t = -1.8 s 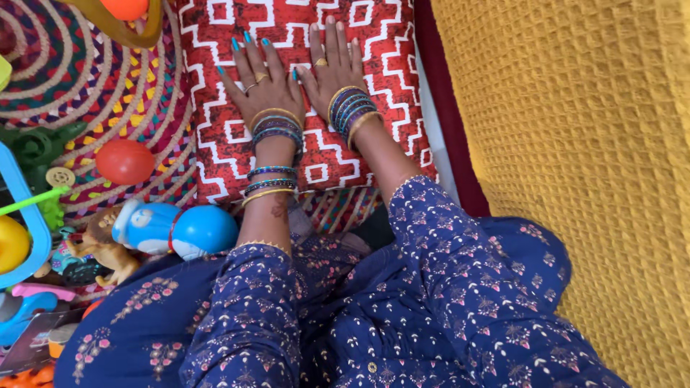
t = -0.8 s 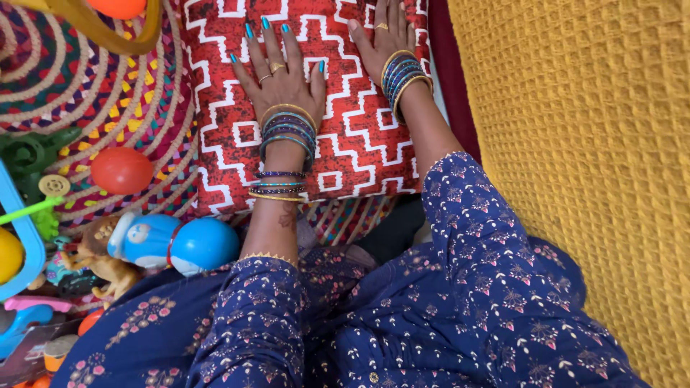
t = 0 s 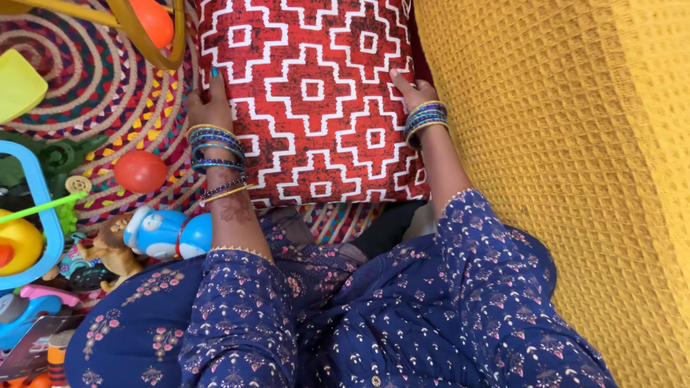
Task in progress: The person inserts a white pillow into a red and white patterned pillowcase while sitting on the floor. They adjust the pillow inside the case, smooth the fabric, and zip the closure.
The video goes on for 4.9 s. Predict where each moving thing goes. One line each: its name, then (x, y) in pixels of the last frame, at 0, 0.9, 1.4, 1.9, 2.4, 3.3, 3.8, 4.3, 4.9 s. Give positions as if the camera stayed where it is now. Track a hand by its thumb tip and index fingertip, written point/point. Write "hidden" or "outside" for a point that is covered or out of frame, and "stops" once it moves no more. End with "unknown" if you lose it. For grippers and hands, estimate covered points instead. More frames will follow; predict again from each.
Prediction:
pillow in red and white patterned pillowcase: (315, 97) (360, 269) (347, 319) (334, 277) (336, 257) (322, 278) (318, 278) (313, 286) (315, 272)
left hand: (215, 72)/(204, 89) (28, 227)/(160, 184) (342, 377)/(322, 318) (363, 317)/(337, 271) (377, 302)/(355, 256) (303, 298)/(249, 254) (332, 322)/(312, 282) (350, 345)/(325, 296) (321, 334)/(291, 286)
right hand: (392, 72)/(408, 84) (580, 178)/(512, 165) (384, 324)/(388, 265) (352, 344)/(361, 280) (383, 317)/(417, 253) (406, 324)/(445, 259) (325, 351)/(330, 287) (377, 360)/(389, 287) (397, 344)/(422, 272)

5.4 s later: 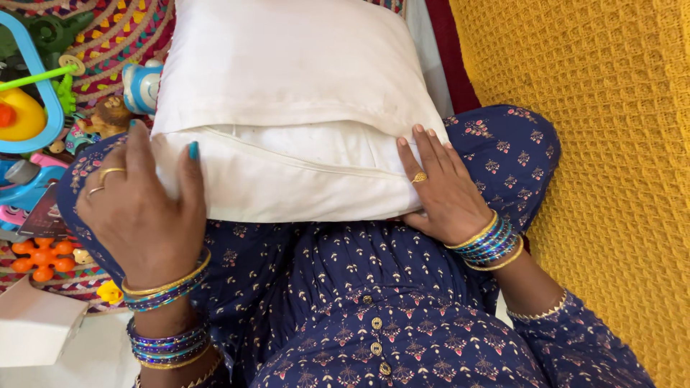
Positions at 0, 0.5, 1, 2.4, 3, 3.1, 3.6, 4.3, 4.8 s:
pillow in red and white patterned pillowcase: (293, 102) (281, 98) (258, 71) outside outside outside outside outside outside
left hand: (191, 158)/(141, 134) (304, 216)/(292, 223) (282, 170)/(230, 126) outside (317, 2)/(324, 24) (326, 9)/(319, 57) (312, 10)/(316, 51) (304, 18)/(294, 47) (344, 85)/(340, 95)
right hand: (401, 217)/(401, 138) (415, 197)/(427, 172) (408, 135)/(407, 134) outside (386, 67)/(419, 22) (369, 69)/outside (375, 82)/(392, 58) (383, 92)/(396, 81) (376, 105)/(378, 104)

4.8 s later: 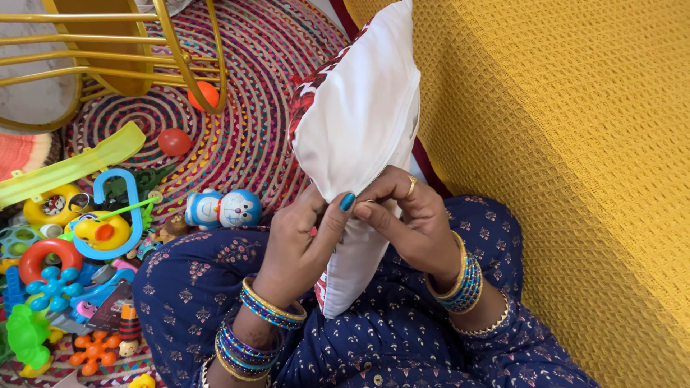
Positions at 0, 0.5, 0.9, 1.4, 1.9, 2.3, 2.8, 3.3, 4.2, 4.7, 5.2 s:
pillow in red and white patterned pillowcase: (356, 140) (351, 140) (352, 141) (350, 142) (353, 143) (341, 143) (357, 147) stops
left hand: (345, 202)/(343, 208) (334, 211)/(326, 231) (337, 210)/(337, 216) (336, 209)/(334, 221) (338, 207)/(338, 212) (336, 214)/(321, 219) (363, 224)/(348, 201) (343, 230)/(337, 219) (349, 228)/(337, 217) (353, 225)/(337, 213) (360, 233)/(345, 213)
right hand: (362, 211)/(364, 211) (355, 214)/(363, 210) (362, 210)/(370, 204) (370, 203)/(377, 199) (374, 196)/(384, 194) (369, 217)/(382, 209) (372, 219)/(386, 212) (369, 233)/(377, 197) (376, 217)/(383, 209) (366, 244)/(379, 220) (368, 237)/(381, 228)

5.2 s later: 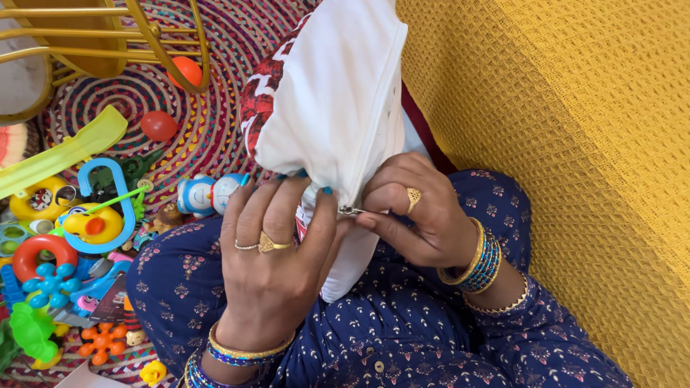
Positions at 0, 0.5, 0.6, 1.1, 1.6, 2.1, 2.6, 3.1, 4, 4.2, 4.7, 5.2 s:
pillow in red and white patterned pillowcase: (331, 124) (344, 128) (345, 128) (340, 127) (334, 131) (330, 133) (325, 133) (322, 134) (318, 131) (318, 131) (310, 141) (311, 142)
left hand: (346, 219)/(327, 198) (335, 230)/(335, 219) (334, 229)/(334, 219) (330, 228)/(328, 218) (327, 229)/(315, 222) (323, 232)/(305, 226) (320, 233)/(301, 229) (317, 232)/(299, 226) (347, 168)/(344, 163) (356, 187)/(352, 181) (363, 181)/(337, 188) (341, 166)/(340, 162)
right hand: (356, 222)/(369, 211) (363, 217)/(386, 217) (362, 215)/(385, 215) (369, 201)/(384, 206) (389, 169)/(409, 176) (395, 155)/(410, 162) (394, 144)/(409, 149) (395, 133)/(408, 134) (387, 127)/(392, 130) (384, 131)/(389, 133) (384, 147)/(389, 148) (381, 167)/(388, 163)

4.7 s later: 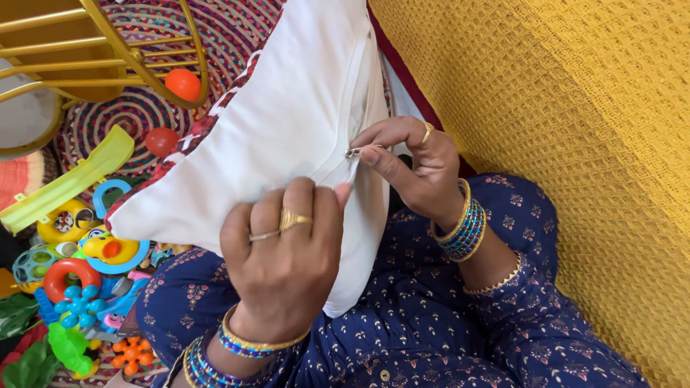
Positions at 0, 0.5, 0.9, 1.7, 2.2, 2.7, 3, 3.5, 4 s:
pillow in red and white patterned pillowcase: (286, 151) (286, 153) (290, 154) (275, 159) (278, 158) (281, 162) (283, 162) (287, 165) (291, 165)
left hand: (340, 190)/(315, 199) (318, 176)/(316, 172) (322, 189)/(320, 193) (298, 199)/(289, 202) (292, 208)/(282, 210) (294, 218)/(284, 220) (296, 233)/(286, 232) (302, 243)/(292, 241) (310, 242)/(301, 245)
right hand: (367, 152)/(373, 152) (363, 173)/(370, 169) (369, 153)/(379, 151) (387, 106)/(393, 108) (397, 84)/(403, 87) (405, 75)/(411, 78) (412, 69)/(418, 72) (415, 54)/(421, 62) (410, 38)/(417, 48)

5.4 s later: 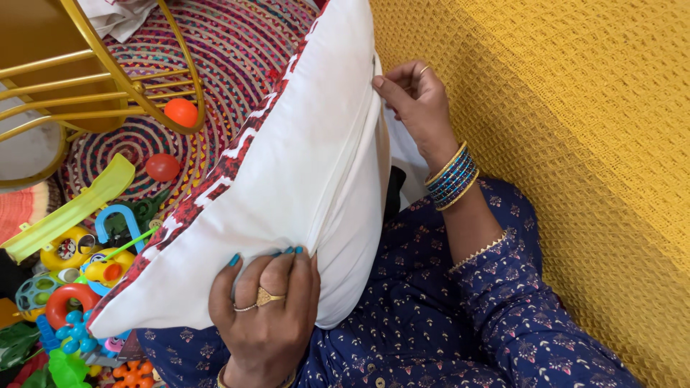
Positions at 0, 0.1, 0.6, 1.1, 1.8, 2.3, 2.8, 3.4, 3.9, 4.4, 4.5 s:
pillow in red and white patterned pillowcase: (286, 181) (284, 181) (287, 180) (292, 183) (266, 196) (281, 192) (268, 184) (269, 123) (292, 124) (297, 137) (297, 137)
left hand: (308, 252)/(301, 258) (305, 251)/(299, 257) (309, 253)/(302, 261) (315, 254)/(308, 262) (265, 285)/(242, 299) (272, 314)/(160, 309) (236, 270)/(224, 261) (20, 89)/(48, 109) (268, 129)/(230, 118) (311, 154)/(295, 132) (312, 155)/(297, 133)
right hand: (380, 81)/(388, 79) (383, 81)/(384, 87) (385, 74)/(388, 82) (393, 42)/(373, 43) (385, 46)/(361, 45) (390, 49)/(364, 46) (412, 48)/(383, 38) (467, 19)/(470, 6) (315, 132)/(318, 106) (306, 160)/(304, 132) (308, 161)/(305, 134)

